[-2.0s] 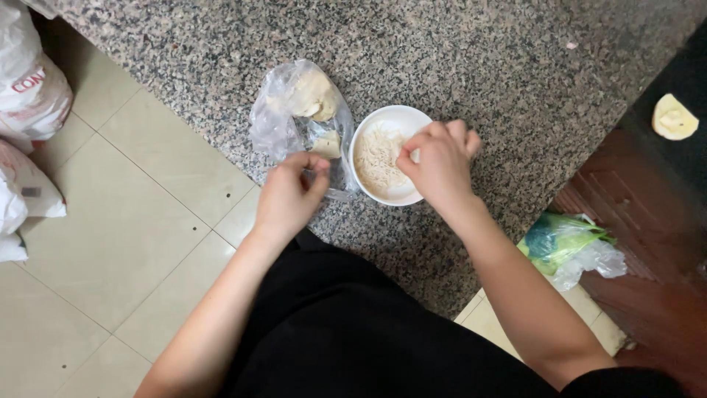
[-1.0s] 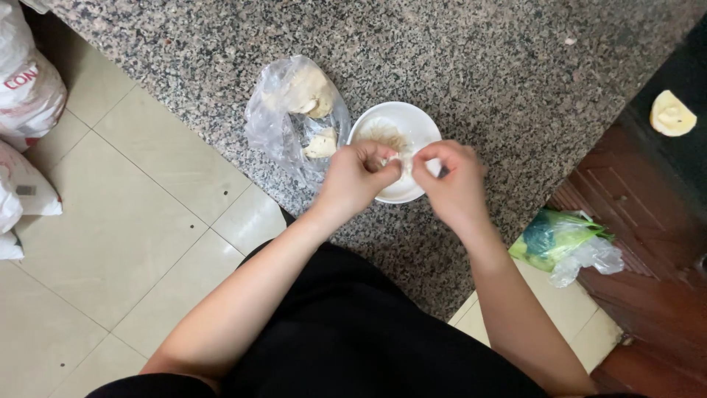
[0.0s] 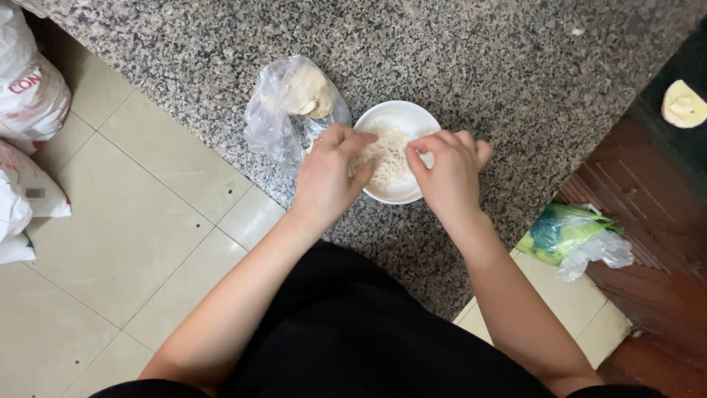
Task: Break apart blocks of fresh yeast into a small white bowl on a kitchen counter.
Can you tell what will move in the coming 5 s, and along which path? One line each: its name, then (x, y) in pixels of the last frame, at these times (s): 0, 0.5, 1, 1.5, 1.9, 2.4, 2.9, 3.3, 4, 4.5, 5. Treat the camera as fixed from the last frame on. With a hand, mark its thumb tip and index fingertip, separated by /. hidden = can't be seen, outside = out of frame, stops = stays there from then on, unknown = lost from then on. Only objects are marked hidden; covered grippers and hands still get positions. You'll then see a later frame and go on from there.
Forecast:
left hand: (367, 169)/(373, 142) (314, 175)/(318, 167) (360, 169)/(368, 158) (369, 168)/(377, 162) (364, 170)/(372, 161) (387, 162)/(391, 156) (393, 176)/(396, 170) (396, 171)/(395, 171) (391, 178)/(390, 164) (320, 161)/(314, 139) (316, 170)/(305, 145)
right hand: (406, 150)/(411, 148) (390, 153)/(393, 150) (393, 145)/(391, 134) (406, 162)/(405, 155) (390, 138)/(394, 137) (396, 167)/(398, 159) (408, 165)/(399, 163) (401, 170)/(402, 161) (412, 168)/(406, 153) (399, 169)/(397, 160) (363, 176)/(358, 168)

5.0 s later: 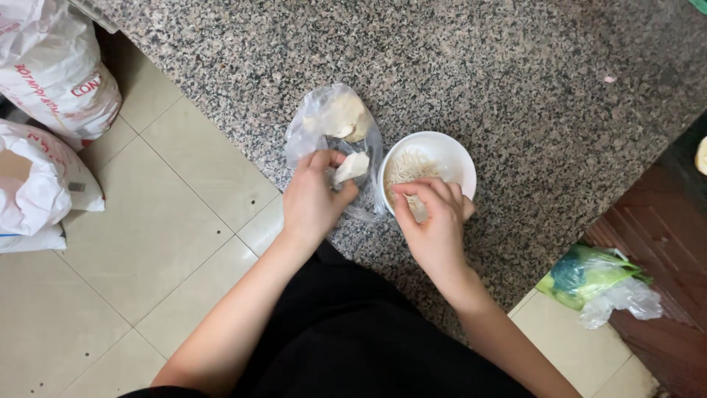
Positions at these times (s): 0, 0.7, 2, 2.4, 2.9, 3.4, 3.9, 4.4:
pale yeast chunk: (351, 167) (408, 166) (396, 192) (398, 191) (392, 193) (366, 172) hidden hidden
small white yeast piece: hidden hidden hidden hidden hidden (480, 159) (415, 176) (416, 181)
left hand: (350, 189)/(342, 165) (390, 194)/(397, 171) (388, 197)/(391, 175) (383, 193)/(389, 179) (383, 191)/(388, 181) (367, 176)/(364, 175) (405, 180)/(411, 174) (409, 190)/(407, 179)
right hand: (394, 198)/(391, 191) (412, 184)/(410, 174) (405, 204)/(401, 181) (408, 202)/(403, 182) (401, 197)/(401, 187) (489, 168)/(486, 156) (410, 199)/(424, 180) (415, 198)/(424, 180)

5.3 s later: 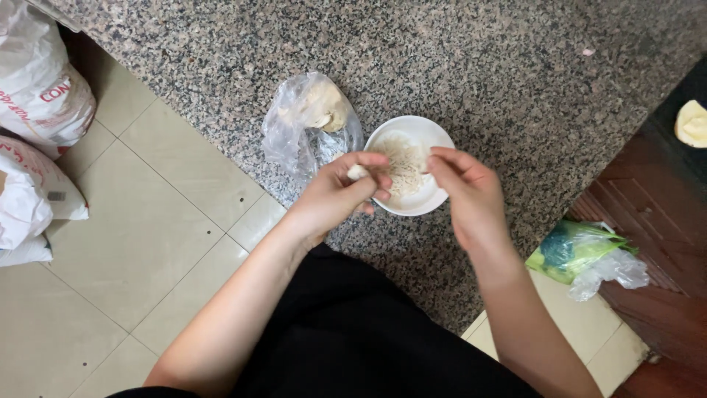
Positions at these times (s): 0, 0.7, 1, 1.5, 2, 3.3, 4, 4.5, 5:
small white yeast piece: (358, 172) (368, 173) (371, 174) (366, 172) (367, 174) (366, 174) (379, 172) (380, 176) (374, 175)
left hand: (374, 183)/(385, 162) (399, 181)/(397, 176) (396, 183)/(399, 179) (401, 178)/(397, 170) (400, 177)/(399, 174) (395, 181)/(397, 172) (409, 169)/(408, 166) (405, 187)/(407, 186) (402, 186)/(398, 185)
right hand: (430, 162)/(428, 152) (406, 178)/(409, 173) (423, 171)/(420, 164) (411, 177)/(411, 172) (426, 171)/(432, 159) (411, 178)/(408, 171) (430, 174)/(429, 170) (438, 169)/(436, 167) (411, 183)/(411, 177)

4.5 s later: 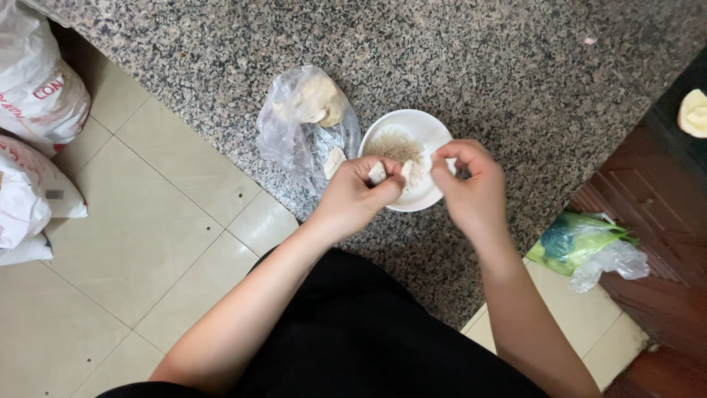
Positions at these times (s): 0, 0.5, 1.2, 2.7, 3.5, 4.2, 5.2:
right hand: (436, 164)/(434, 162) (408, 179)/(408, 173) (410, 180)/(411, 172) (408, 178)/(408, 172) (408, 180)/(411, 176) (412, 181)/(410, 169) (419, 173)/(416, 174)

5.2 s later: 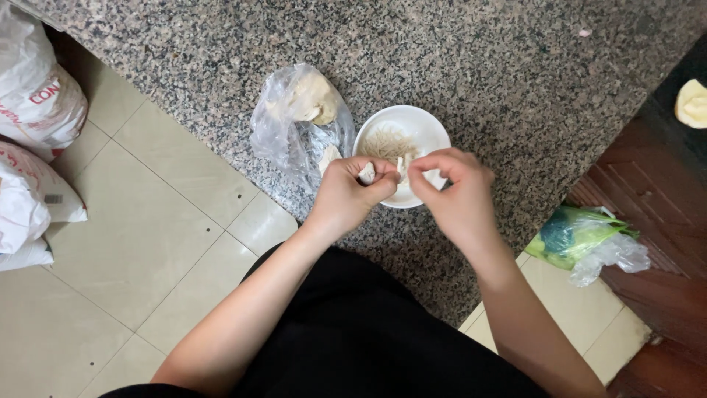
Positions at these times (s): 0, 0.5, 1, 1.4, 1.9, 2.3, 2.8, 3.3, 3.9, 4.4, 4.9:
small white yeast piece: (367, 172) (372, 177) (366, 173) (369, 174) (369, 174) (373, 174) (372, 160) (393, 163) (392, 158) (398, 166) (392, 164)
left hand: (396, 182)/(395, 181) (402, 187)/(399, 185) (397, 185)/(393, 181) (400, 183)/(399, 179) (395, 186)/(390, 182) (399, 187)/(397, 184) (369, 174)/(377, 147) (391, 174)/(392, 158) (393, 175)/(390, 163) (401, 185)/(397, 172) (397, 180)/(394, 170)
right hand: (414, 170)/(411, 171) (422, 169)/(421, 171) (402, 178)/(405, 175) (431, 162)/(433, 161) (404, 177)/(406, 174) (422, 169)/(416, 170) (426, 159)/(427, 154) (401, 172)/(401, 167) (416, 168)/(414, 161) (410, 171)/(410, 170) (409, 177)/(403, 165)

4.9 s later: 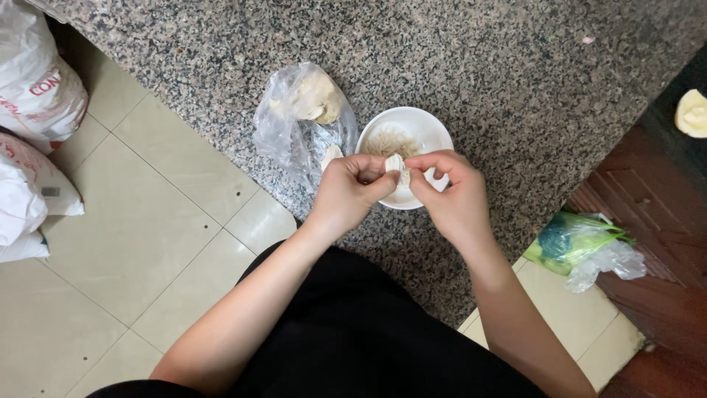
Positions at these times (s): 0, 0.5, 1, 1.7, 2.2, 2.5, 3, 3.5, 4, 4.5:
small white yeast piece: (394, 165) (396, 167) (367, 166) (386, 144) (406, 150) (430, 158) (453, 153) (457, 164) (452, 166) (450, 150)
left hand: (399, 180)/(396, 171) (400, 186)/(398, 175) (392, 174)/(397, 171) (410, 164)/(416, 150) (407, 159)/(418, 138) (426, 177)/(426, 142) (445, 170)/(447, 149) (453, 186)/(450, 164) (448, 189)/(448, 166) (452, 165)/(458, 156)
right hand: (411, 178)/(405, 166) (429, 162)/(429, 157) (406, 171)/(405, 168) (458, 147)/(456, 136) (437, 171)/(438, 159) (444, 170)/(445, 159) (462, 168)/(468, 159) (469, 176)/(471, 174) (460, 177)/(463, 174) (522, 173)/(521, 164)

